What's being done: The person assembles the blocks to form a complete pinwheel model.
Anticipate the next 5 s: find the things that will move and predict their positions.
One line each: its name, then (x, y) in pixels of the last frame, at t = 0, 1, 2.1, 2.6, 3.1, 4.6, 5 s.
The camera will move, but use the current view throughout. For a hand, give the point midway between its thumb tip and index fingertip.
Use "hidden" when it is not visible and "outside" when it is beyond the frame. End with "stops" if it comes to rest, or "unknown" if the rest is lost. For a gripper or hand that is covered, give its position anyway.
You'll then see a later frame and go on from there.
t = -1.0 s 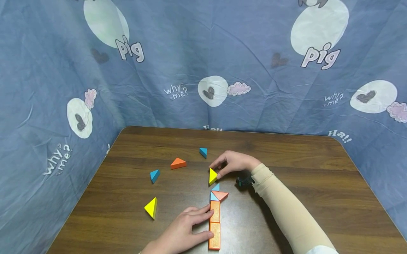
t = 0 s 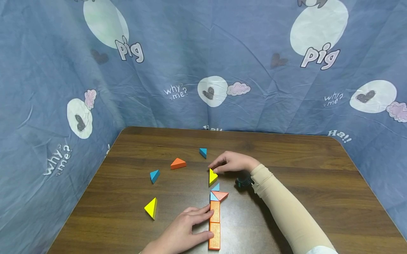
right hand: (205, 170) (206, 173) (207, 175) (207, 175) (208, 170) (210, 223) (210, 223)

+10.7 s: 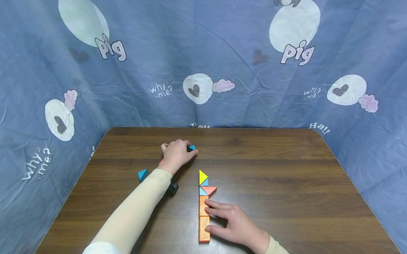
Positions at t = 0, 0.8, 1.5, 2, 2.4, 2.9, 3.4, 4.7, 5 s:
small blue triangular block: (192, 148) (190, 152) (190, 173) (191, 180) (192, 181) (192, 181) (195, 181) stops
left hand: (189, 149) (186, 153) (186, 175) (187, 181) (188, 182) (185, 181) (188, 181) (189, 179) (181, 173)

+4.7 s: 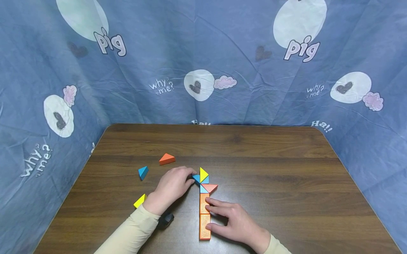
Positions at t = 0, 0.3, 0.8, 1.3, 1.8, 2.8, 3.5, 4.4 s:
red-orange triangular block: (167, 159) (167, 159) (167, 159) (168, 159) (168, 159) (174, 157) (173, 154) (176, 169)
left hand: (190, 177) (182, 171) (159, 157) (156, 162) (157, 163) (165, 160) (164, 157) (167, 173)

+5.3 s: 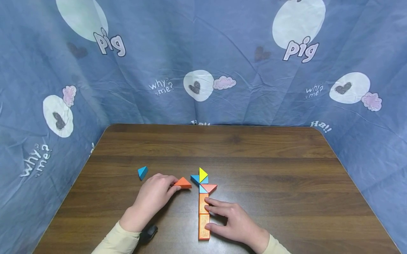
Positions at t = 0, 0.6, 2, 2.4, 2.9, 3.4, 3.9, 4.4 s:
red-orange triangular block: (182, 183) (187, 182) (190, 182) stops
left hand: (174, 185) (177, 184) (181, 185) (182, 185) (181, 184) (142, 167) (135, 171) (136, 171)

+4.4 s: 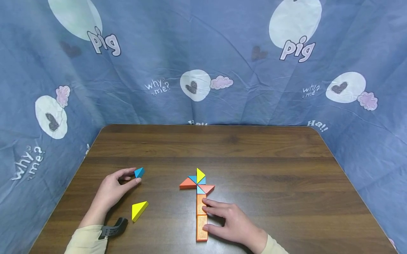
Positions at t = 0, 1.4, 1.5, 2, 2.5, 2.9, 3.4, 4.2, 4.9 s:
small blue triangular block: (139, 173) (174, 182) (178, 185) (188, 192) (189, 192) stops
left hand: (133, 172) (167, 184) (171, 187) (181, 194) stops

